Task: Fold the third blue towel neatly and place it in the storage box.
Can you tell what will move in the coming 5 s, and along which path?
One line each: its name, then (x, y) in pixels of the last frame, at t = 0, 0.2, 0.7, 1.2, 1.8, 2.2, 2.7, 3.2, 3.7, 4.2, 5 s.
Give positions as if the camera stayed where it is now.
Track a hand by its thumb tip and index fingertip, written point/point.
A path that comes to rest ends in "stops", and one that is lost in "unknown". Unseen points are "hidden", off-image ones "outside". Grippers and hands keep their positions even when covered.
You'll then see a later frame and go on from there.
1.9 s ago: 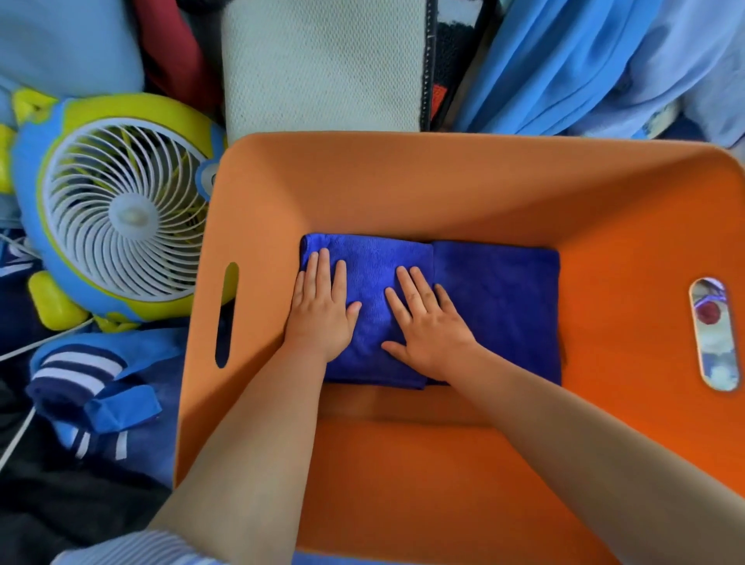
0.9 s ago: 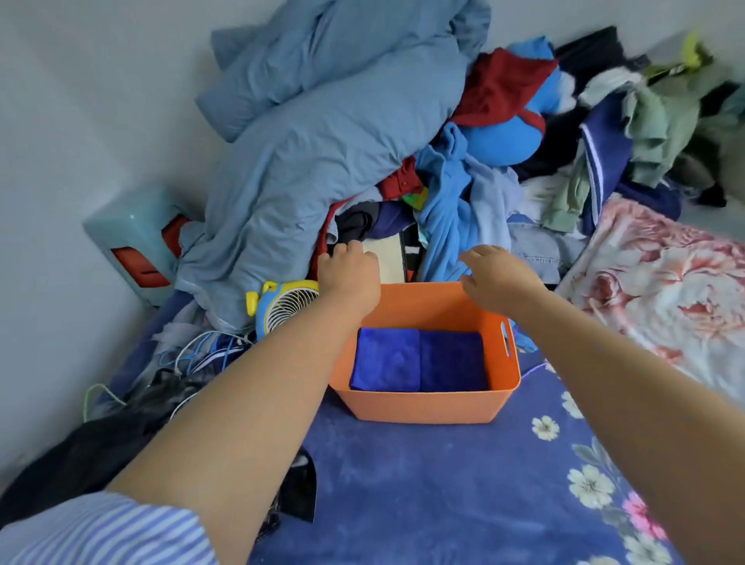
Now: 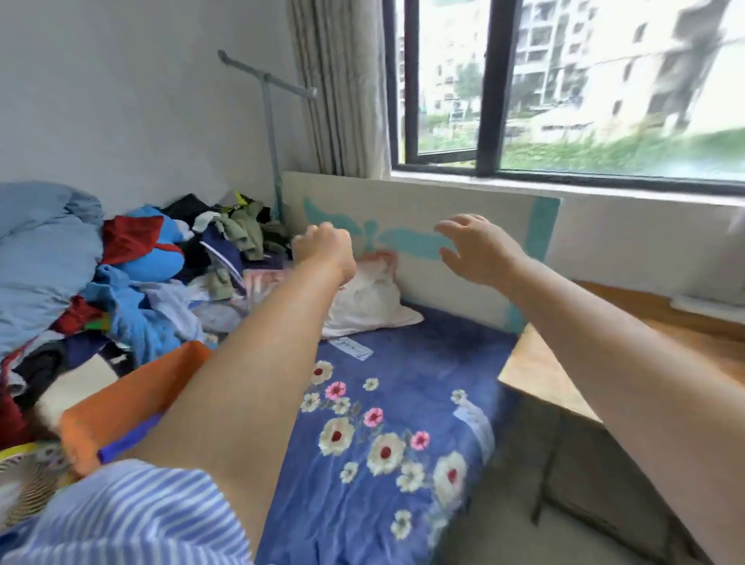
blue towel: hidden outside outside outside outside outside outside outside outside (688, 357) (618, 412)
left hand: (338, 251)/(334, 239) (532, 259)/(524, 246) outside outside outside outside outside outside outside (667, 263)/(657, 269) (587, 335)/(586, 340)
right hand: (440, 245)/(435, 222) (670, 263)/(660, 233) outside outside outside outside outside outside outside outside (687, 358)/(690, 364)

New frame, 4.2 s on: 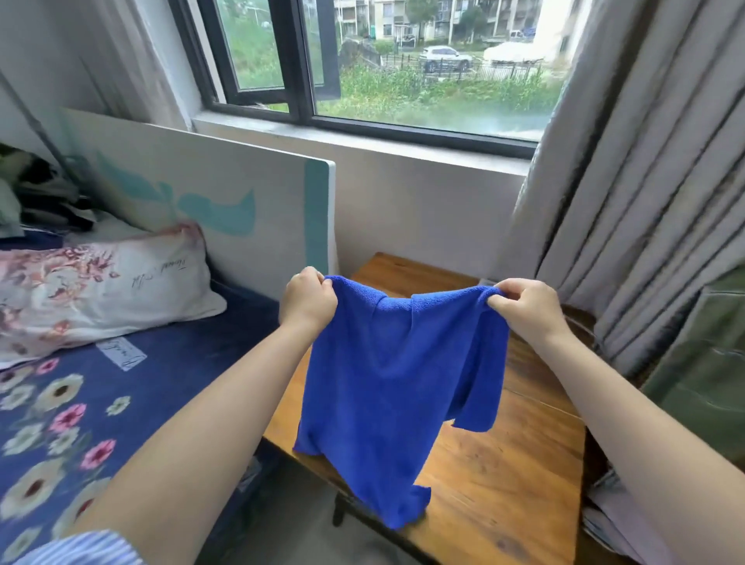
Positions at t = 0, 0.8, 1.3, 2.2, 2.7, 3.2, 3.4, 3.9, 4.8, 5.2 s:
blue towel: (393, 384) (381, 416) (383, 422) (380, 416) (379, 401) (414, 253) (423, 210) (386, 340) (382, 386) (382, 386)
left hand: (320, 277)/(320, 284) (339, 342)/(342, 346) (348, 349)/(346, 352) (324, 356)/(322, 353) (320, 324)/(324, 322) (336, 187)/(337, 177) (330, 182)/(329, 178) (304, 326)/(299, 318) (299, 362)/(298, 368) (354, 321)/(353, 327)
right hand: (493, 301)/(487, 308) (435, 367)/(441, 372) (427, 378)/(427, 381) (422, 396)/(419, 396) (458, 369)/(453, 358) (486, 183)/(482, 168) (481, 172)/(471, 156) (442, 381)/(435, 383) (439, 413)/(440, 419) (448, 344)/(447, 347)

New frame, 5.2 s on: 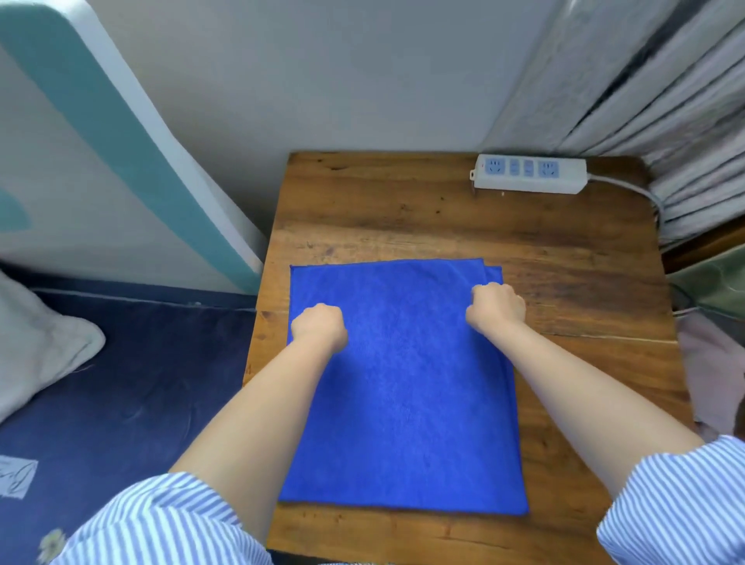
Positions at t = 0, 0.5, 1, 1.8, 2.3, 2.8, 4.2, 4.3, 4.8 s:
blue towel: (402, 384) (402, 384) (401, 381) (401, 370) (403, 367) (402, 369) (434, 288) (441, 263) (462, 268)
left hand: (327, 325)/(329, 331) (325, 280)/(329, 267) (321, 279)/(325, 282) (307, 274)/(310, 277) (322, 265)/(319, 268) (329, 284)/(322, 287) (235, 186)/(179, 184) (235, 184)/(169, 196) (160, 61)/(119, 59)
right hand: (484, 305)/(478, 303) (475, 270)/(468, 264) (485, 286)/(486, 284) (453, 291)/(459, 299) (493, 266)/(482, 268) (500, 275)/(491, 281) outside/(723, 136) outside outside

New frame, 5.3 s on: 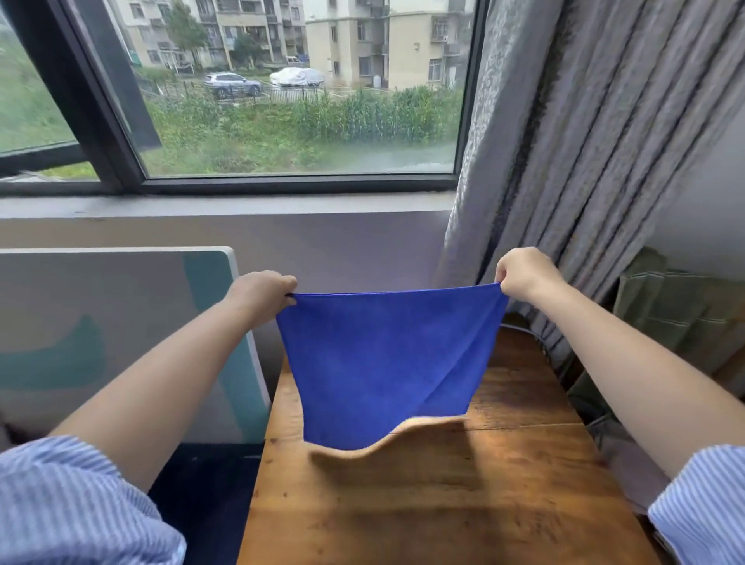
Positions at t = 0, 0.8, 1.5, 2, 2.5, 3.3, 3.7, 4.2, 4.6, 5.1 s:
blue towel: (387, 359) (384, 386) (389, 482) (390, 485) (390, 485) (393, 487) (395, 502) (389, 540) stops
left hand: (291, 289)/(277, 290) (283, 414)/(278, 417) outside (306, 505)/(313, 505) (355, 418)/(349, 398) (321, 405)/(317, 400) (304, 448)/(299, 442) outside/(280, 562) outside outside/(310, 562)
right hand: (514, 282)/(496, 286) (498, 401)/(495, 399) outside (442, 490)/(446, 493) (379, 420)/(378, 398) (450, 397)/(444, 392) (484, 439)/(469, 435) outside outside outside/(472, 563)

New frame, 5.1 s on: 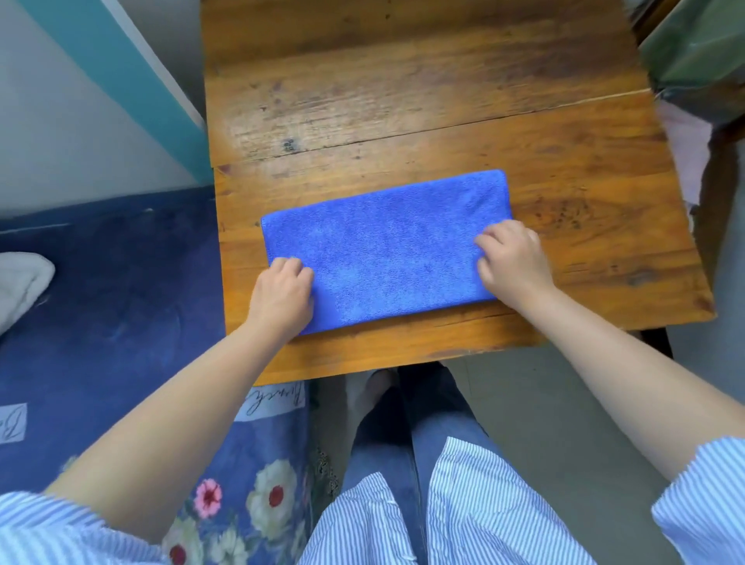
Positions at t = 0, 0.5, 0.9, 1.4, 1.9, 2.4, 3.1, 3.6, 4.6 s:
blue towel: (390, 252) (397, 258) (397, 258) (397, 258) (414, 265) (481, 215) (486, 230) (477, 241) (481, 250)
left hand: (301, 286)/(302, 278) (347, 241)/(338, 210) (333, 235)/(311, 208) (403, 212)/(393, 180) (487, 189)/(507, 190) (510, 77)/(524, 78) (422, 212)/(410, 219) (388, 256)/(395, 247) (448, 188)/(429, 156)
right hand: (493, 266)/(487, 256) (400, 227)/(396, 193) (489, 191)/(498, 162) (488, 285)/(527, 256) (504, 281)/(507, 273) (625, 145)/(615, 136) (543, 294)/(527, 287) (506, 343)/(499, 321) (539, 234)/(561, 205)

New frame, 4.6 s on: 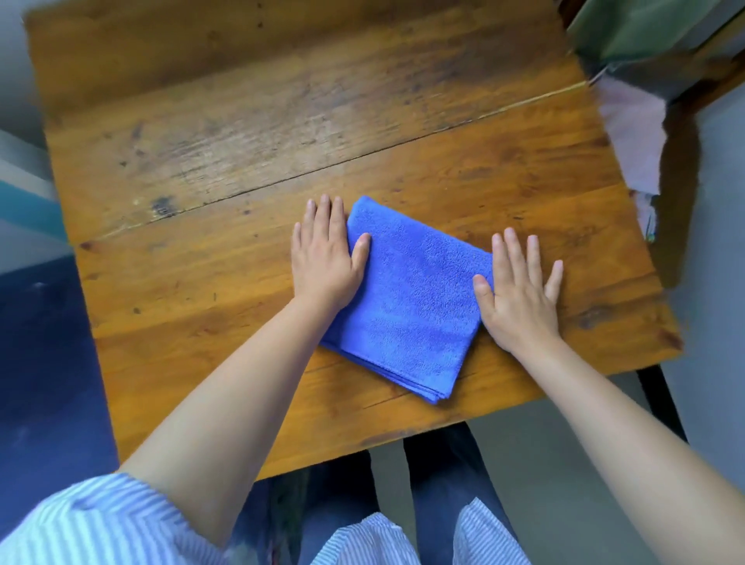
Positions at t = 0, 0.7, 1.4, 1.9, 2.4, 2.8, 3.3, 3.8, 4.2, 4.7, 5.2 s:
blue towel: (410, 301) (413, 308) (146, 434) outside hidden hidden outside outside outside outside outside
left hand: (359, 234)/(332, 196) (378, 233)/(401, 200) (27, 531)/(42, 473) unknown
right hand: (472, 278)/(495, 236) (466, 276)/(472, 258) (253, 365)/(206, 343) outside unknown

